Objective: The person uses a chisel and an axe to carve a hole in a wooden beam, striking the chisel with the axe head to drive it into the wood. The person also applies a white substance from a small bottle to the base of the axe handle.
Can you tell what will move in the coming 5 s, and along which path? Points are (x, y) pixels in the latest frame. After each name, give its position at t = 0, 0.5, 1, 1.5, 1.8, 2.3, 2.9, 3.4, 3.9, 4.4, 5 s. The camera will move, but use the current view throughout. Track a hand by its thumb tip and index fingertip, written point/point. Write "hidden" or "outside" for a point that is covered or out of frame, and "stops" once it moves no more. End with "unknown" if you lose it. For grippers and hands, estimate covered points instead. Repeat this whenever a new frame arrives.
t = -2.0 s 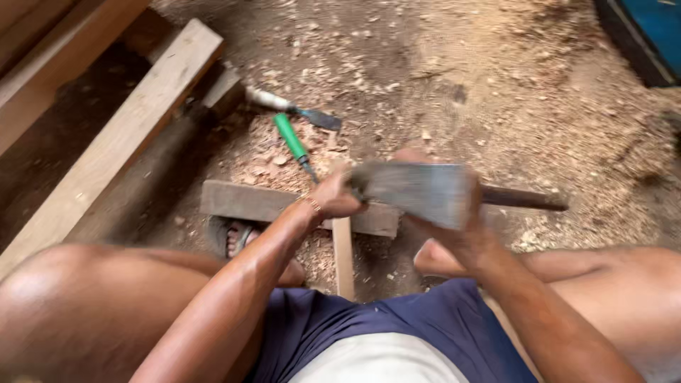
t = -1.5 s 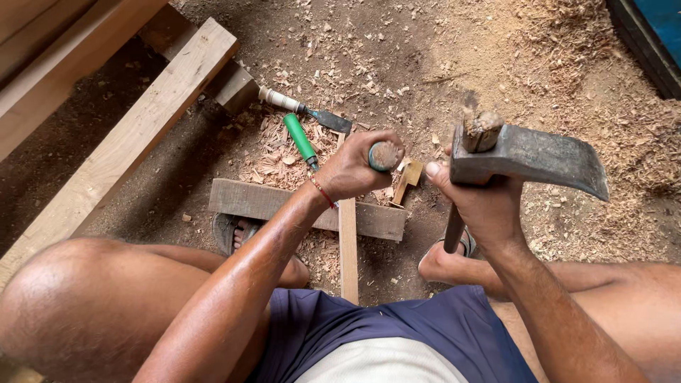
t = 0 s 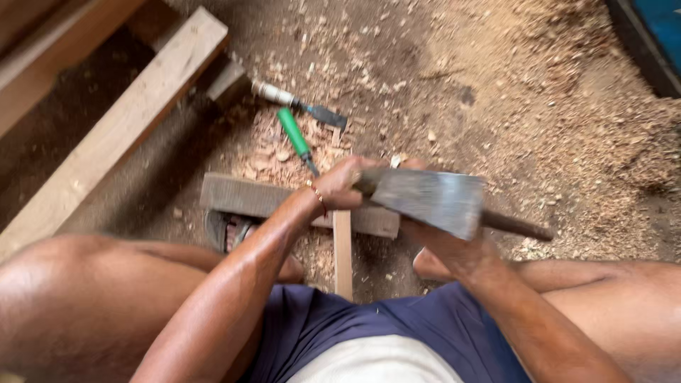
axe with wooden handle: (436, 202) (417, 192) (463, 180) (463, 175) (426, 201) (427, 187) (495, 165) (482, 172) (457, 194) (429, 197) (470, 177)
green-handled chisel: (370, 181) (368, 170) (366, 160) (367, 183) (364, 190) (359, 201) (384, 175) (376, 174) (373, 189) (365, 206) (376, 121)
left hand: (368, 198)/(389, 180) (375, 197)/(381, 187) (378, 178)/(384, 166) (372, 202)/(380, 191) (378, 209)/(392, 181) (362, 214)/(371, 186) (390, 196)/(401, 180) (382, 195)/(388, 183) (382, 201)/(384, 192) (376, 214)/(380, 202) (390, 142)/(393, 104)
right hand: (400, 203)/(405, 184) (396, 192)/(399, 173) (402, 183)/(416, 163) (406, 191)/(413, 175) (397, 196)/(397, 183) (401, 190)/(400, 180) (428, 175)/(442, 164) (415, 190)/(429, 173) (408, 194)/(404, 175) (405, 199)/(403, 175) (429, 170)/(444, 158)

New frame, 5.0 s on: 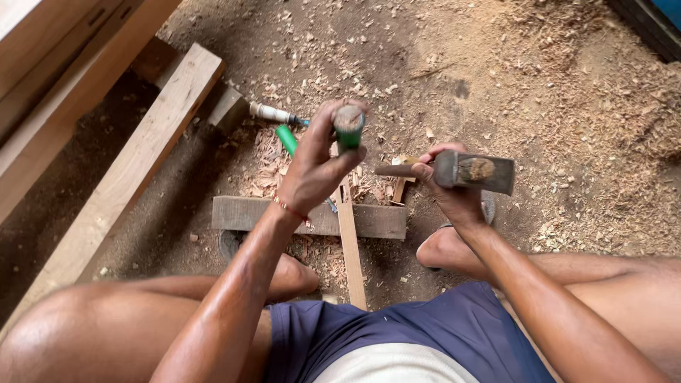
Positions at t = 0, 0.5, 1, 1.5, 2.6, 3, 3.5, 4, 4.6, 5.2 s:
axe with wooden handle: (460, 171) (454, 167) (451, 173) (452, 174) (451, 176) (452, 177) (450, 177) (453, 199) (395, 195) (393, 191)
green-handled chisel: (348, 130) (318, 184) (322, 194) (324, 197) (326, 201) (324, 202) (326, 202) (331, 198) hidden hidden
left hand: (366, 148)/(362, 111) (344, 193)/(335, 182) (344, 201)/(340, 195) (344, 204)/(341, 198) (346, 209)/(343, 204) (344, 212)/(341, 206) (344, 213)/(343, 206) (350, 206)/(348, 200) (359, 201)/(355, 193) (354, 199)/(350, 186)
right hand: (416, 169)/(430, 155) (404, 170)/(412, 169) (403, 176)/(411, 176) (404, 177)/(411, 176) (403, 178)/(410, 178) (403, 178)/(410, 178) (401, 180)/(409, 179) (387, 180)/(401, 178) (391, 187)/(391, 177) (379, 184)/(387, 179)

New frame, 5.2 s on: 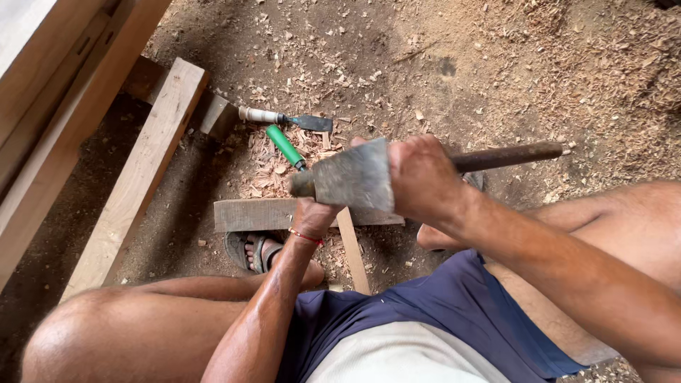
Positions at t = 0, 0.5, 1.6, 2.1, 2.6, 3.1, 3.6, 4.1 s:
axe with wooden handle: (378, 176) (371, 184) (368, 183) (361, 184) (382, 197) (417, 173) (436, 148) (441, 146)
green-handled chisel: hidden hidden hidden hidden hidden (334, 186) (310, 191) (310, 194)
left hand: (349, 190)/(344, 178) (356, 185)/(352, 182) (357, 188)/(354, 178) (360, 189)/(358, 185) (364, 192)/(359, 193) (356, 191)/(353, 181) (333, 197)/(326, 189) (331, 201)/(323, 193)
right hand: (363, 171)/(371, 166) (370, 176)/(369, 166) (386, 179)/(369, 153) (372, 185)/(360, 163) (362, 187)/(372, 183) (357, 178)/(367, 176) (385, 149)/(393, 154) (388, 150)/(395, 151)

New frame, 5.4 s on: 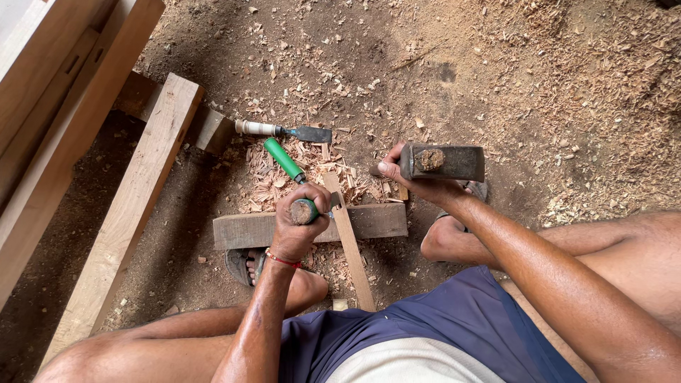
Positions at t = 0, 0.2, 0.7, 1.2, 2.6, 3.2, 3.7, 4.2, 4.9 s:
axe with wooden handle: (434, 163) (433, 162) (415, 165) (376, 195) (368, 190) (424, 144) (422, 135) (413, 144) (397, 179)
green-handled chisel: (305, 210) (311, 213) (311, 209) hidden hidden (300, 191) (310, 200) (312, 200) hidden
left hand: (326, 219)/(322, 211) (329, 220)/(327, 214) (332, 218)/(328, 210) (346, 205)/(341, 196) (331, 184)/(344, 181) (329, 193)/(317, 186) (333, 207)/(327, 198) (335, 208)/(329, 199) (352, 199)/(338, 185)
right hand: (381, 170)/(389, 168) (379, 169)/(387, 167) (386, 157)/(376, 165) (360, 183)/(362, 175) (360, 180)/(352, 175) (375, 185)/(374, 164) (378, 184)/(384, 167) (372, 190)/(378, 172) (371, 201)/(369, 195)

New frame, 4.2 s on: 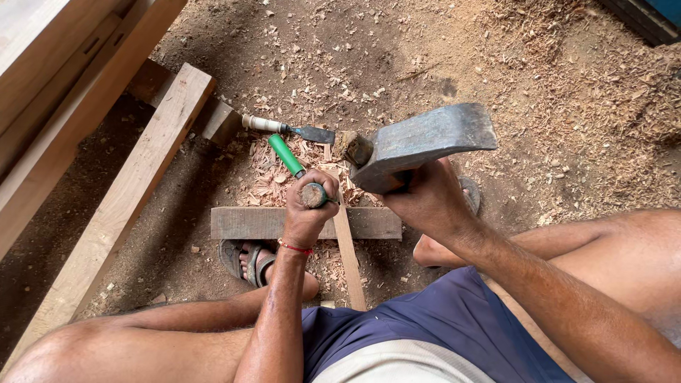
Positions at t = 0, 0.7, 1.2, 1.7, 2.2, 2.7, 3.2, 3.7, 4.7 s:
axe with wooden handle: (415, 146) (398, 178) (376, 192) (372, 191) (375, 194) (452, 175) (439, 160) (429, 162) (382, 196)
green-handled chisel: (314, 195) hidden hidden hidden hidden (298, 185) (311, 194) (320, 193) hidden
left hand: (335, 205)/(330, 195) (352, 198)/(340, 183) (352, 186)/(347, 185) (350, 188)/(349, 182) (358, 183)/(349, 194) (325, 190)/(316, 185) (332, 200)/(327, 192) (338, 202)/(336, 193) (349, 194)/(346, 184)
right hand: (373, 187)/(380, 170) (372, 197)/(371, 191) (363, 200)/(363, 186) (354, 198)/(361, 191) (362, 199)/(362, 193) (372, 188)/(383, 152) (386, 192)/(392, 174) (384, 195)/(389, 180) (353, 196)/(354, 175)

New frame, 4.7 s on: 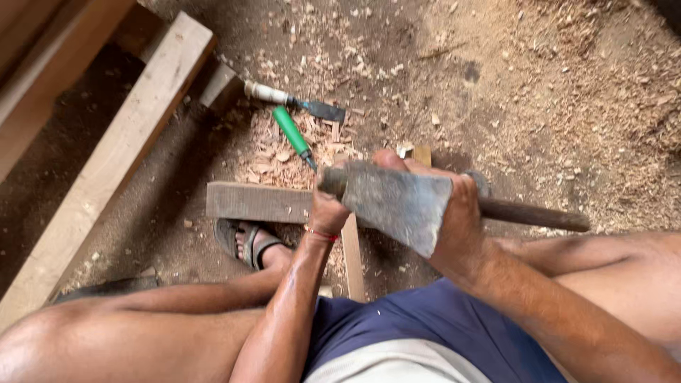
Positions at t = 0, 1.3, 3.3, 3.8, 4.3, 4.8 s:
axe with wooden handle: (410, 202) (457, 167) hidden hidden hidden (453, 113)
green-handled chisel: hidden (337, 183) hidden hidden outside (259, 105)
right hand: (377, 199)/(382, 176) (405, 195)/(412, 181) outside unknown

